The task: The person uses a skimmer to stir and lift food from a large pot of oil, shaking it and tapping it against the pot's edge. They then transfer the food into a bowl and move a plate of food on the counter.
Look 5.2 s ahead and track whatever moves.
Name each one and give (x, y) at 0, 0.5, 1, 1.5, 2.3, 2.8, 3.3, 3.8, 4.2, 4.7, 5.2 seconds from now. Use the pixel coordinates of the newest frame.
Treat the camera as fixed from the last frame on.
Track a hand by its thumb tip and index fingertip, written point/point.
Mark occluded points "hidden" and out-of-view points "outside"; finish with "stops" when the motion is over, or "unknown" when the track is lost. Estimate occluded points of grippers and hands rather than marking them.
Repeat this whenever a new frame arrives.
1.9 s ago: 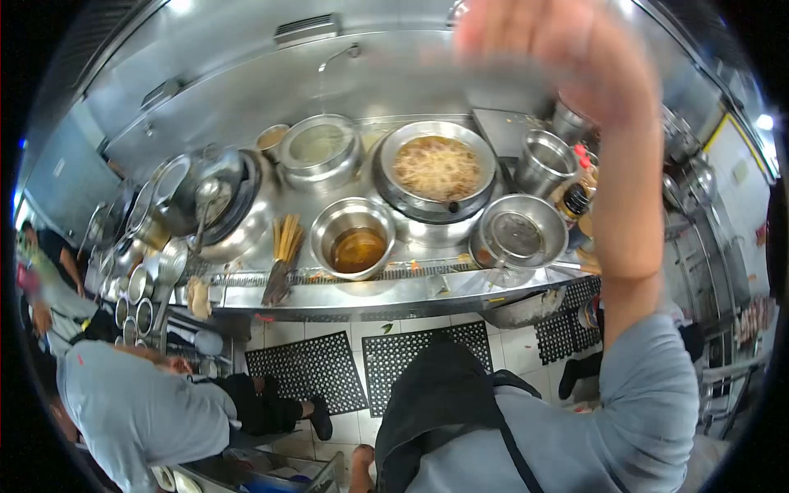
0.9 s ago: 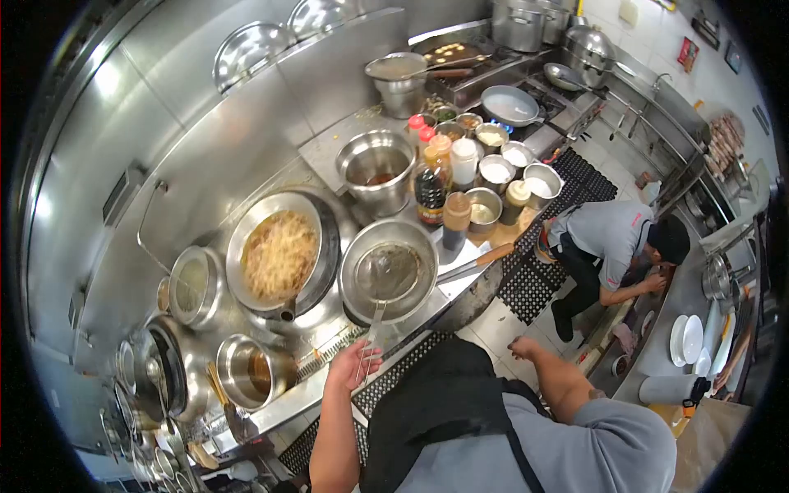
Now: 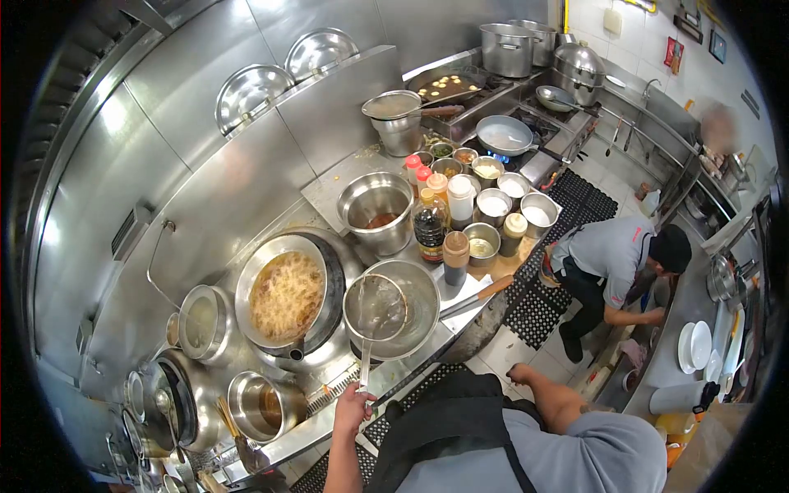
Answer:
long-handled wire mesh skimmer: (375, 313) (378, 315) (373, 302) (296, 277) (241, 308) (246, 313) (248, 319) (238, 319) (247, 309) (238, 286) (253, 285)
left hand: (365, 395)/(366, 386) (370, 395)/(370, 389) (371, 392)/(371, 383) (296, 391)/(288, 382) (246, 369)/(240, 363) (245, 367)/(244, 363) (252, 373)/(253, 371) (245, 382)/(242, 374) (238, 381)/(233, 366) (223, 354)/(221, 345) (234, 348)/(233, 338)
right hand: (507, 376)/(512, 381) (496, 373)/(503, 375) (511, 377)/(514, 379) (511, 375)/(514, 379) (500, 374)/(505, 379) (498, 370)/(501, 374) (497, 373)/(499, 375) (497, 374)/(501, 377) (497, 374)/(500, 378) (497, 372)/(501, 377) (527, 390)/(530, 395)

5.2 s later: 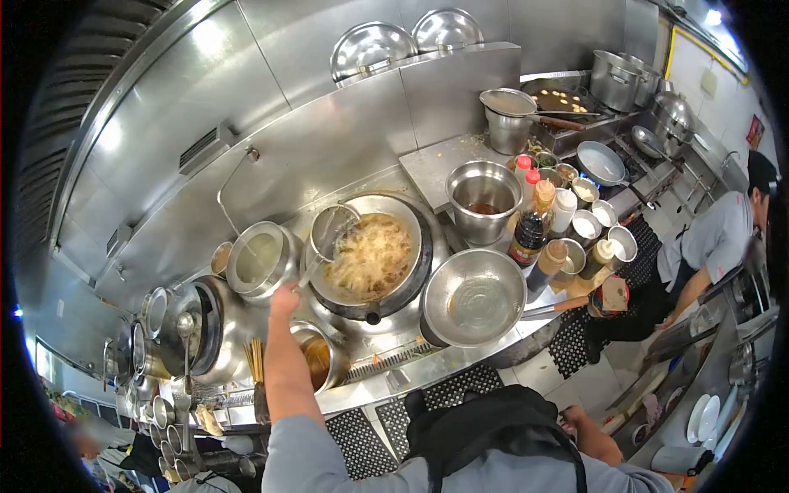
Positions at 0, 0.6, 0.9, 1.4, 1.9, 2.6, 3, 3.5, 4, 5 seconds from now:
long-handled wire mesh skimmer: (332, 235) (344, 226) (349, 233) (372, 279) (370, 292) (356, 289) (336, 274) (342, 258) (378, 214) (382, 220)
left hand: (296, 294)/(298, 283) (293, 285)/(294, 273) (287, 295)/(285, 286) (289, 333)/(293, 324) (302, 346)/(301, 341) (295, 357)/(295, 352) (340, 379)/(334, 364) (388, 353)/(377, 341) (379, 321)/(362, 314) (376, 319)/(362, 316)
right hand: (559, 412)/(558, 418) (553, 397)/(552, 399) (551, 396)/(552, 400) (542, 396)/(542, 400) (539, 391)/(540, 396) (521, 383)/(524, 380) (399, 373)/(395, 366) (375, 330)/(376, 333) (439, 254)/(443, 250) (441, 248)/(442, 244)

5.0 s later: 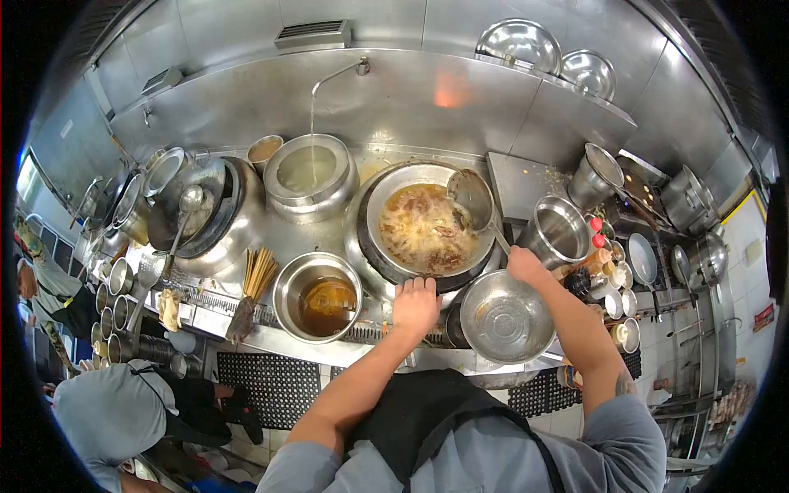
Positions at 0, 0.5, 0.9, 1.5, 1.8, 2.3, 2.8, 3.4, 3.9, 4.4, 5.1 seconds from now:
long-handled wire mesh skimmer: (472, 205) (467, 224) (449, 231) (444, 226) (459, 218) (460, 204) (451, 200) (466, 191) (446, 208) (414, 185) (363, 216)
left hand: (440, 300)/(428, 290) (440, 300)/(429, 290) (441, 299)/(433, 289) (441, 301)/(431, 289) (439, 300)/(428, 289) (438, 300)/(429, 290) (438, 300)/(427, 290) (461, 306)/(451, 294) (445, 299)/(450, 286) (366, 268)/(370, 251) (356, 270)/(357, 272)
right hand: (512, 260)/(514, 256) (496, 282)/(499, 289) (482, 287)/(482, 286) (472, 271)/(473, 272) (486, 268)/(488, 270) (506, 259)/(509, 256) (516, 267)/(519, 264) (481, 272)/(481, 278) (444, 280)/(431, 282) (444, 312)/(439, 302) (447, 312)/(443, 303)

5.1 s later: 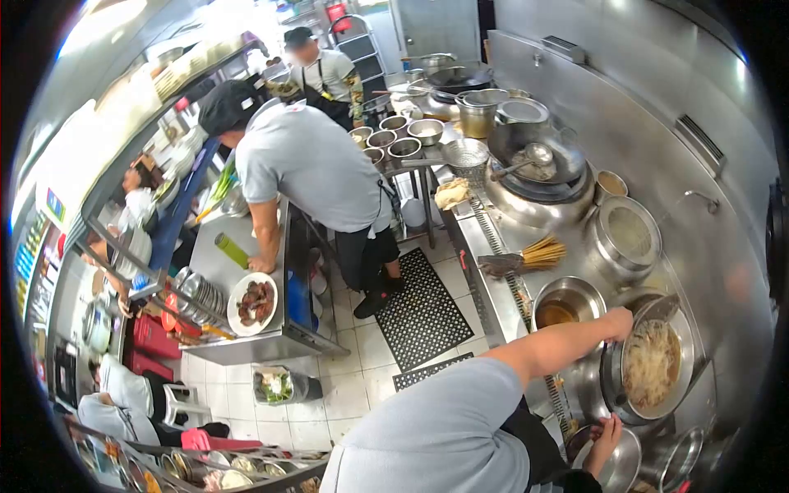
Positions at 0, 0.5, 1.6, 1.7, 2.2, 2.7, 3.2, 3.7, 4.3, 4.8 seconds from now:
long-handled wire mesh skimmer: (655, 311) (653, 314) (695, 342) (690, 346) (689, 341) (752, 280) (703, 315) (745, 281) (685, 353) (666, 389)
left hand: (615, 334)/(613, 335) (624, 343)/(620, 341) (640, 309)/(654, 308) (636, 309)/(650, 308) (635, 318)/(646, 315) (708, 282)/(717, 270) (696, 295)/(694, 292) (699, 270)/(706, 264) (635, 307)/(645, 306) (628, 332)/(638, 338)
right hand: (612, 420)/(614, 413) (622, 410)/(624, 404) (597, 448)/(600, 444) (596, 450)/(600, 446) (592, 455)/(596, 452) (588, 487)/(591, 485) outside outside (616, 433)/(629, 426) (620, 416)/(636, 406)

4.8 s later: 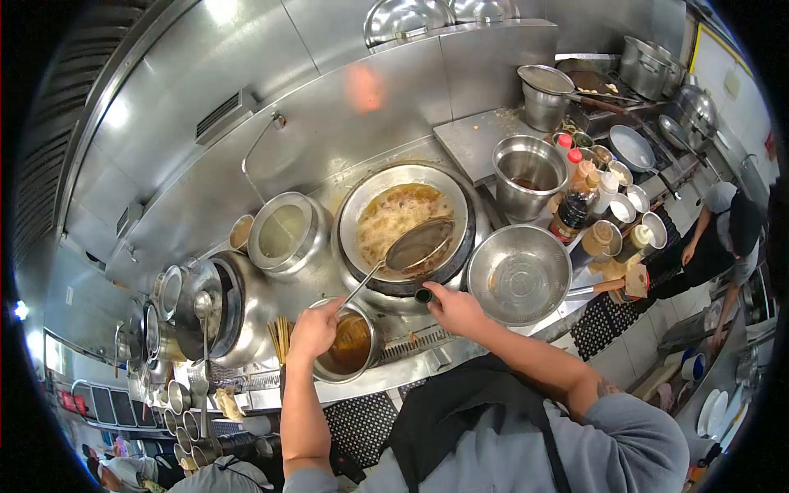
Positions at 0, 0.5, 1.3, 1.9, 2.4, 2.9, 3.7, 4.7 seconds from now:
long-handled wire mesh skimmer: (414, 248) (406, 246) (346, 231) (373, 260) (379, 255) (389, 246) (394, 234) (348, 234)
left hand: (330, 318)/(342, 300) (328, 322)/(338, 303) (341, 290)/(339, 283) (326, 294)/(332, 284) (339, 304)/(345, 304) (365, 301)/(373, 295) (376, 304)/(377, 295) (323, 282)/(324, 277)
right hand: (436, 306)/(430, 285) (427, 306)/(419, 289) (424, 307)/(420, 290) (424, 306)/(419, 289) (416, 308)/(417, 292) (421, 305)/(420, 291) stops

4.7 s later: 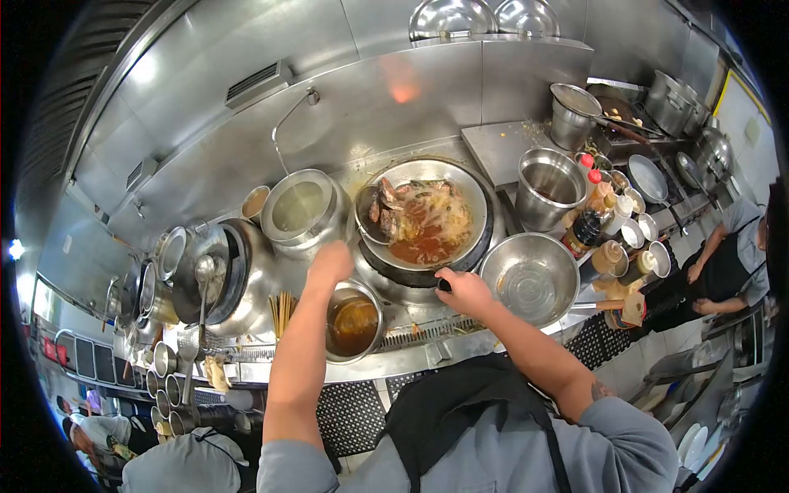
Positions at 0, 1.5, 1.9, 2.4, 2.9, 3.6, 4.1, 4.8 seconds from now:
long-handled wire mesh skimmer: (375, 214) (396, 170) (399, 185) (438, 186) (438, 204) (441, 199) (433, 218) (427, 233)
left hand: (343, 259)/(343, 254) (354, 224)/(353, 219) (356, 215)/(354, 216) (388, 227)/(387, 223) (386, 246)/(384, 243) (378, 265)/(381, 252) (356, 295)/(359, 282) (357, 301)/(362, 289)
right hand: (441, 292)/(442, 277) (441, 295)/(442, 277) (442, 294)/(444, 277) (443, 294)/(445, 277) (441, 294)/(444, 277) (480, 312)/(482, 284) (530, 336)/(532, 314) (555, 348)/(556, 329)

